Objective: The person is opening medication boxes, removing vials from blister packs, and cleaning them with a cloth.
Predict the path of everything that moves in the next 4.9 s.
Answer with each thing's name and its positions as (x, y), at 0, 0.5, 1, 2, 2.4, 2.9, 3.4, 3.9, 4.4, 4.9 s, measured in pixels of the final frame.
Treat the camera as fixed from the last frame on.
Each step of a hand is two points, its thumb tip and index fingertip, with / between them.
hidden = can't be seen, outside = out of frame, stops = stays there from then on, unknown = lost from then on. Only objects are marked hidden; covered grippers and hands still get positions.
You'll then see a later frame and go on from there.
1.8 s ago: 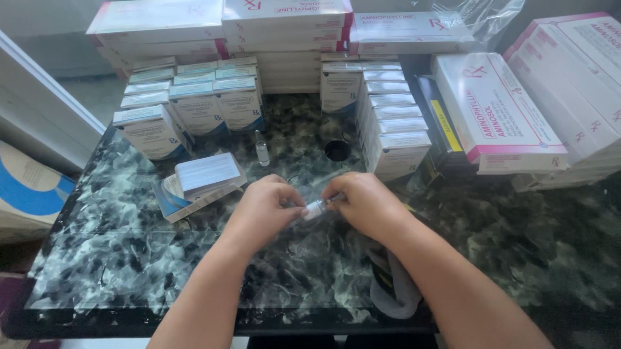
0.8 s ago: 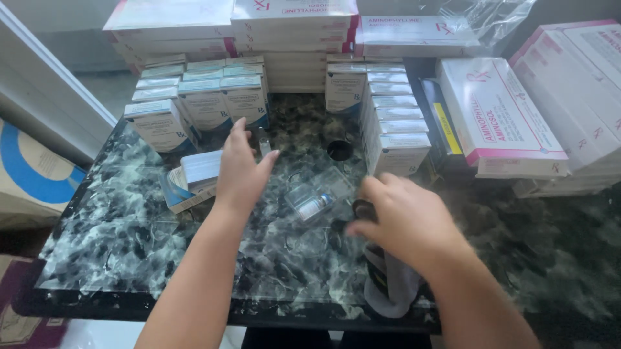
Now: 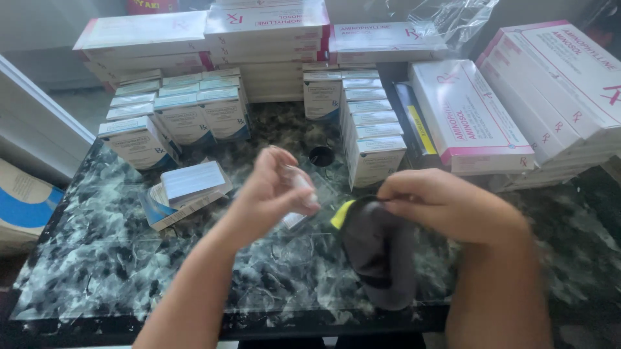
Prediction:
clear glass ampoule with white label: (300, 184) hidden hidden hidden (327, 204) (331, 209) (334, 213) (324, 186) (314, 161) (301, 149)
gray and yellow cloth: (378, 247) (332, 216) (347, 216) (352, 215) (367, 210) (343, 205) (363, 203) (357, 211) (323, 212) (316, 197)
left hand: (307, 185)/(296, 159) (340, 227)/(350, 180) (331, 227)/(345, 207) (332, 222)/(324, 194) (319, 211)/(335, 195) (327, 205)/(338, 194) (333, 207)/(350, 195) (330, 209)/(345, 195) (309, 189)/(312, 165) (296, 176)/(310, 160)
right hand: (392, 213)/(388, 204) (345, 201)/(342, 152) (372, 182)/(375, 165) (353, 192)/(366, 175) (389, 172)/(385, 153) (349, 192)/(354, 165) (373, 165)/(385, 143) (360, 174)/(366, 149) (330, 197)/(333, 170) (328, 205)/(312, 177)

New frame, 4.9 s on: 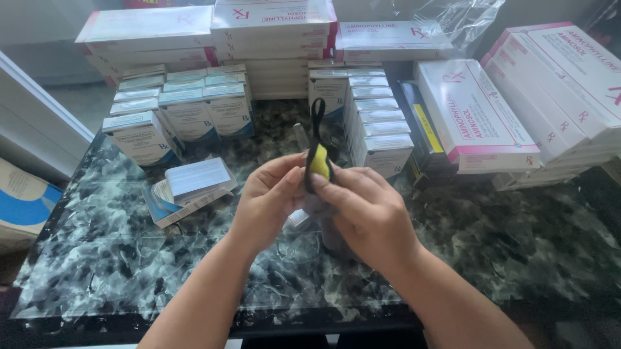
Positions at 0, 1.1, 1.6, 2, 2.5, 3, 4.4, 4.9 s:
clear glass ampoule with white label: (304, 145) (309, 171) (304, 177) (305, 180) (303, 176) (301, 169) (295, 161) (262, 158)
gray and yellow cloth: (323, 194) (326, 257) (327, 257) (321, 260) (303, 246) (316, 235) (326, 227) (336, 221)
left hand: (298, 173)/(312, 157) (306, 184)/(326, 171) (303, 191)/(306, 171) (299, 190)/(307, 173) (288, 179)/(307, 165) (293, 174)/(314, 159) (301, 170)/(303, 152) (264, 157)/(268, 143)
right hand: (332, 202)/(317, 174) (324, 207)/(323, 187) (335, 189)/(318, 185) (336, 191)/(318, 185) (324, 212)/(326, 183) (331, 224)/(314, 194) (320, 189)/(320, 182) (349, 172)/(348, 154)

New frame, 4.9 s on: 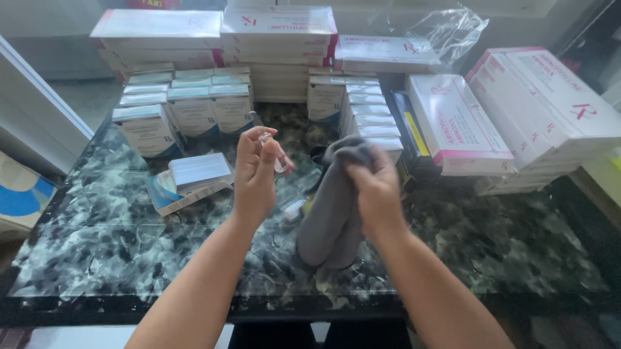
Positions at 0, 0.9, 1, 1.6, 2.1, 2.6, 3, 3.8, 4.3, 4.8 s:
clear glass ampoule with white label: (269, 145) (314, 175) (317, 178) (319, 185) (312, 179) (305, 171) (296, 167) (294, 166) (298, 169) hidden
gray and yellow cloth: (333, 207) (333, 188) (334, 190) (337, 192) (333, 201) (330, 198) (335, 198) (355, 209) (331, 214) (329, 224)
left hand: (271, 144)/(274, 133) (321, 191)/(311, 165) (323, 195)/(314, 164) (333, 207)/(316, 158) (327, 212)/(297, 133) (324, 205)/(293, 126) (315, 194)/(282, 120) (314, 195)/(280, 119) (311, 197)/(288, 123) (314, 213)/(314, 141)
right hand: (347, 162)/(346, 146) (337, 149)/(334, 136) (342, 144)/(338, 136) (328, 162)/(329, 137) (324, 196)/(315, 151) (331, 164)/(323, 143) (343, 162)/(335, 135) (364, 144)/(358, 146) (336, 156)/(322, 150) (314, 187)/(316, 168)

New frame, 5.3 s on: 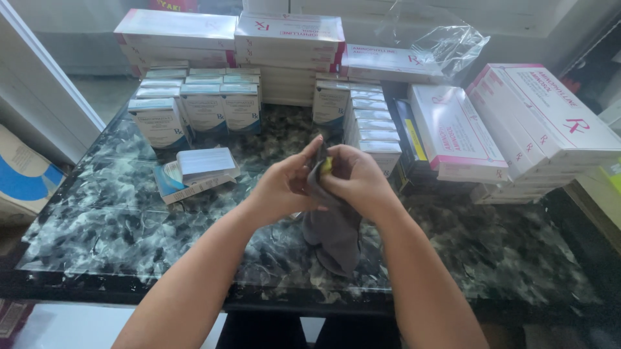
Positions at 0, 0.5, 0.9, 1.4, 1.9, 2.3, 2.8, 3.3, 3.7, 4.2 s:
clear glass ampoule with white label: hidden hidden (319, 181) (318, 160) (320, 168) (320, 157) (319, 143) (312, 140) (306, 142) (311, 145)
gray and yellow cloth: (332, 217) (331, 217) (331, 204) (333, 193) (334, 191) (329, 194) (322, 202) stops
left hand: (323, 207)/(320, 136) (322, 201)/(323, 135) (322, 198)/(312, 160) (305, 162)/(317, 151) (318, 182)/(319, 166) (318, 177)/(328, 167) (310, 167)/(310, 149) (305, 160)/(308, 140) (306, 162)/(312, 139) (310, 165)/(311, 141)
right hand: (322, 175)/(319, 161) (324, 167)/(318, 159) (344, 149)/(333, 149) (354, 149)/(349, 139) (353, 147)/(348, 138) (344, 157)/(339, 143) (327, 160)/(320, 155) (315, 177)/(317, 159) (323, 177)/(313, 159) (324, 163)/(314, 159)

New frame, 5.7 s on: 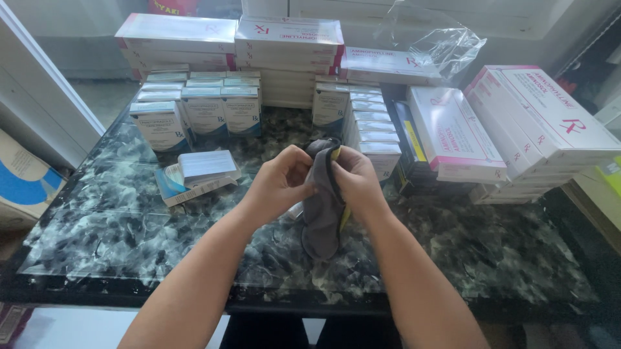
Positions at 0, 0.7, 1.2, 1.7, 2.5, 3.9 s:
clear glass ampoule with white label: hidden (324, 150) (303, 154) (283, 139) (292, 148) hidden
gray and yellow cloth: (323, 201) (322, 208) (317, 211) (309, 202) (312, 205) (324, 202)
left hand: (319, 186)/(312, 169) (317, 189)/(320, 147) (303, 159)/(305, 156) (281, 139)/(287, 141) (291, 149)/(295, 149) (316, 187)/(312, 150)
right hand: (327, 161)/(319, 157) (316, 171)/(309, 162) (309, 185)/(303, 175) (300, 195)/(288, 167) (309, 201)/(293, 187) (328, 170)/(330, 158)

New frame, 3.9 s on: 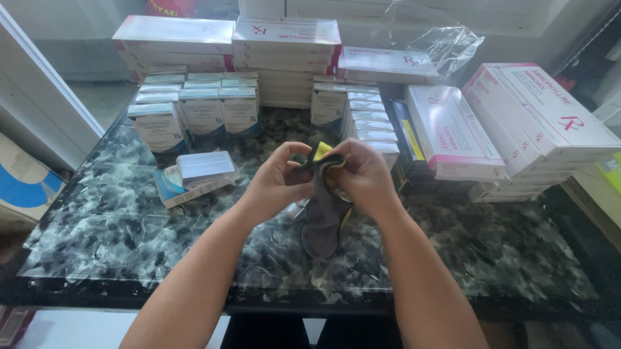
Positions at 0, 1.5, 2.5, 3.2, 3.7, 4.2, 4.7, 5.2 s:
clear glass ampoule with white label: hidden (306, 184) (300, 198) (297, 199) (289, 199) (289, 199) (289, 199) (301, 204)
gray and yellow cloth: (324, 203) (333, 197) (333, 199) (331, 200) (356, 196) (367, 224) (390, 214) (390, 214)
folded white paper leaflet: (206, 166) (206, 166) (206, 166) (206, 166) (215, 161) (223, 156) (268, 172) (261, 175)
left hand: (316, 188)/(311, 151) (310, 190)/(304, 180) (296, 193)/(299, 183) (292, 197)/(298, 188) (242, 165)/(244, 145) (218, 170)/(212, 142) (266, 185)/(266, 143) (258, 191)/(260, 152)
right hand: (328, 171)/(330, 159) (329, 188)/(331, 177) (329, 189)/(331, 181) (329, 192)/(330, 182) (379, 166)/(365, 155) (361, 204)/(346, 176) (327, 216)/(291, 170) (325, 216)/(309, 187)

